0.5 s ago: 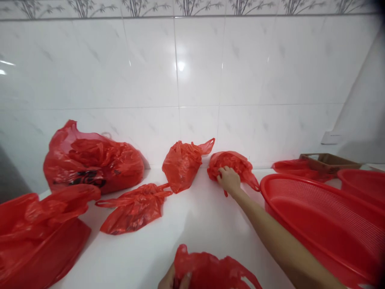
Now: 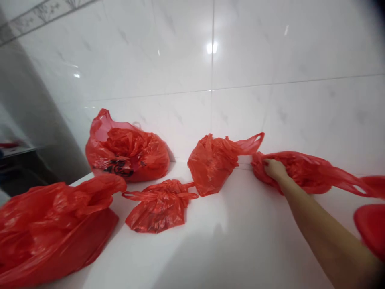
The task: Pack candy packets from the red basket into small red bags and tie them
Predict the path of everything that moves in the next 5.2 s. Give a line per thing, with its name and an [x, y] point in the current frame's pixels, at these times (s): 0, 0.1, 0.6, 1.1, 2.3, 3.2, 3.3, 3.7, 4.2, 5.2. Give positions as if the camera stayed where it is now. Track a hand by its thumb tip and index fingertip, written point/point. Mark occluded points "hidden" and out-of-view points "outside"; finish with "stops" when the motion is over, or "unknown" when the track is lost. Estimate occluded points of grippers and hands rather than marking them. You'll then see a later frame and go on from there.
small red plastic bag: hidden hidden outside outside outside [233, 287] [231, 286] outside outside outside
bundle of red plastic bags: [295, 172] [295, 174] [296, 177] [311, 192] stops
left hand: [203, 239]/[205, 233] [202, 241]/[204, 235] outside outside outside/[230, 281] outside/[219, 269] outside/[219, 268] outside/[219, 271] outside/[220, 283] outside
right hand: [263, 164]/[261, 163] [260, 168]/[260, 167] [256, 171]/[260, 167] [248, 284]/[242, 267] outside unknown

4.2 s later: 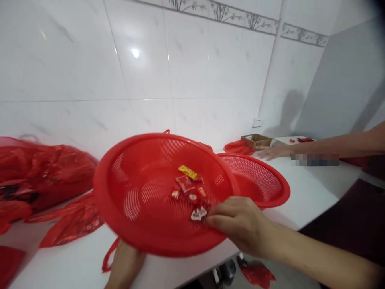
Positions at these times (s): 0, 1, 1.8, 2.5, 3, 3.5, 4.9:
small red plastic bag: [109, 256] [155, 239] [138, 260] [151, 243] [159, 244] [166, 245] [169, 233]
red plastic basket: [165, 193] [233, 182] stops
left hand: [143, 241]/[149, 229] [146, 242]/[150, 246] [102, 230]/[104, 235] [107, 229]/[100, 221] unknown
right hand: [223, 213]/[209, 218] [173, 247]/[163, 244] [181, 256]/[181, 263] [174, 284]/[170, 230] [207, 195]/[201, 184] [230, 187]/[226, 186] [220, 183]/[217, 179]

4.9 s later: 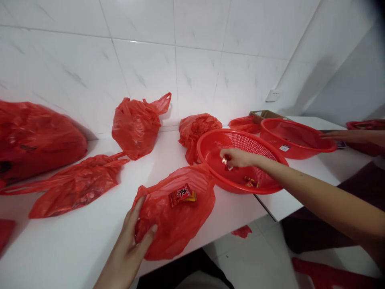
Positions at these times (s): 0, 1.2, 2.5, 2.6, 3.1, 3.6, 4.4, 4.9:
small red plastic bag: [174, 213] [170, 214] [166, 214] [165, 212] [165, 213] [165, 215] [166, 220] [161, 224]
red plastic basket: [242, 161] [242, 161] [242, 161] [242, 161] [244, 161] [249, 164] [252, 159] [252, 159]
left hand: [154, 222]/[143, 195] [150, 228]/[136, 199] [139, 225]/[120, 199] [136, 224]/[115, 199] [126, 232]/[109, 207] unknown
right hand: [229, 163]/[226, 158] [232, 181]/[231, 182] [226, 170]/[227, 168] [220, 163]/[221, 162] [218, 184]/[217, 170] [230, 188]/[225, 173] [195, 184]/[192, 173] [193, 174]/[191, 164]

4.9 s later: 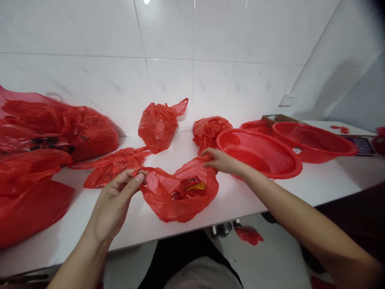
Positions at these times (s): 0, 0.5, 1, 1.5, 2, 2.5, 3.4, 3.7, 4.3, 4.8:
small red plastic bag: [179, 193] [179, 166] [173, 182] [169, 181] [175, 181] [176, 181] [176, 179] [177, 178] [174, 177] [168, 180]
left hand: [142, 174]/[142, 176] [123, 124]/[125, 127] [187, 136]/[187, 143] [176, 143]/[174, 155] [168, 153]/[179, 147] [155, 175]/[158, 182] [161, 171]/[163, 171] [158, 172]/[161, 171] [151, 163]/[152, 158] [167, 168]/[165, 172]
right hand: [204, 162]/[203, 154] [213, 112]/[212, 104] [159, 119]/[155, 109] [178, 147]/[176, 140] [177, 149]/[174, 155] [199, 155]/[199, 161] [185, 161]/[188, 163] [188, 160]/[191, 162] [191, 156]/[192, 160] [195, 152]/[194, 155]

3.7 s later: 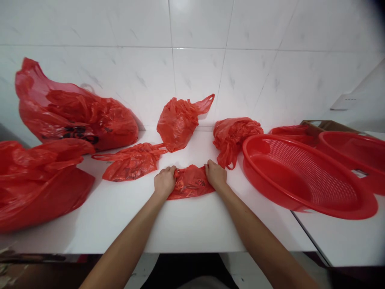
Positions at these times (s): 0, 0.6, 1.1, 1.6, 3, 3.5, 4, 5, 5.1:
small red plastic bag: [191, 182] [189, 181] [182, 186] [134, 177] [131, 178] stops
small red plastic bag: hidden hidden hidden hidden hidden hidden [234, 124] [215, 205] [210, 210]
left hand: [172, 173]/[175, 172] [167, 164]/[168, 158] [183, 173]/[180, 177] [138, 156]/[138, 155] [202, 206]/[205, 203] [198, 205]/[203, 201] [212, 159]/[204, 144] [221, 222]/[210, 187] [205, 196]/[206, 188]
right hand: [206, 165]/[208, 166] [210, 160]/[210, 164] [216, 157]/[213, 160] [211, 161]/[211, 161] [241, 129]/[242, 133] [239, 108]/[239, 112] [246, 93]/[243, 100] [212, 168]/[210, 163] [208, 170]/[205, 163]

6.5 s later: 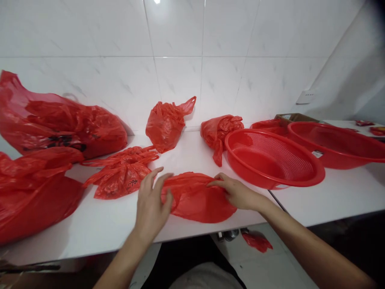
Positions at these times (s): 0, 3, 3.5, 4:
red plastic basket: [338, 145] [269, 172] [272, 174] [272, 174]
small red plastic bag: [197, 197] hidden hidden [178, 201]
right hand: [231, 194]/[208, 188] [254, 205]/[244, 193] [233, 183]/[226, 167] [232, 138]/[230, 141]

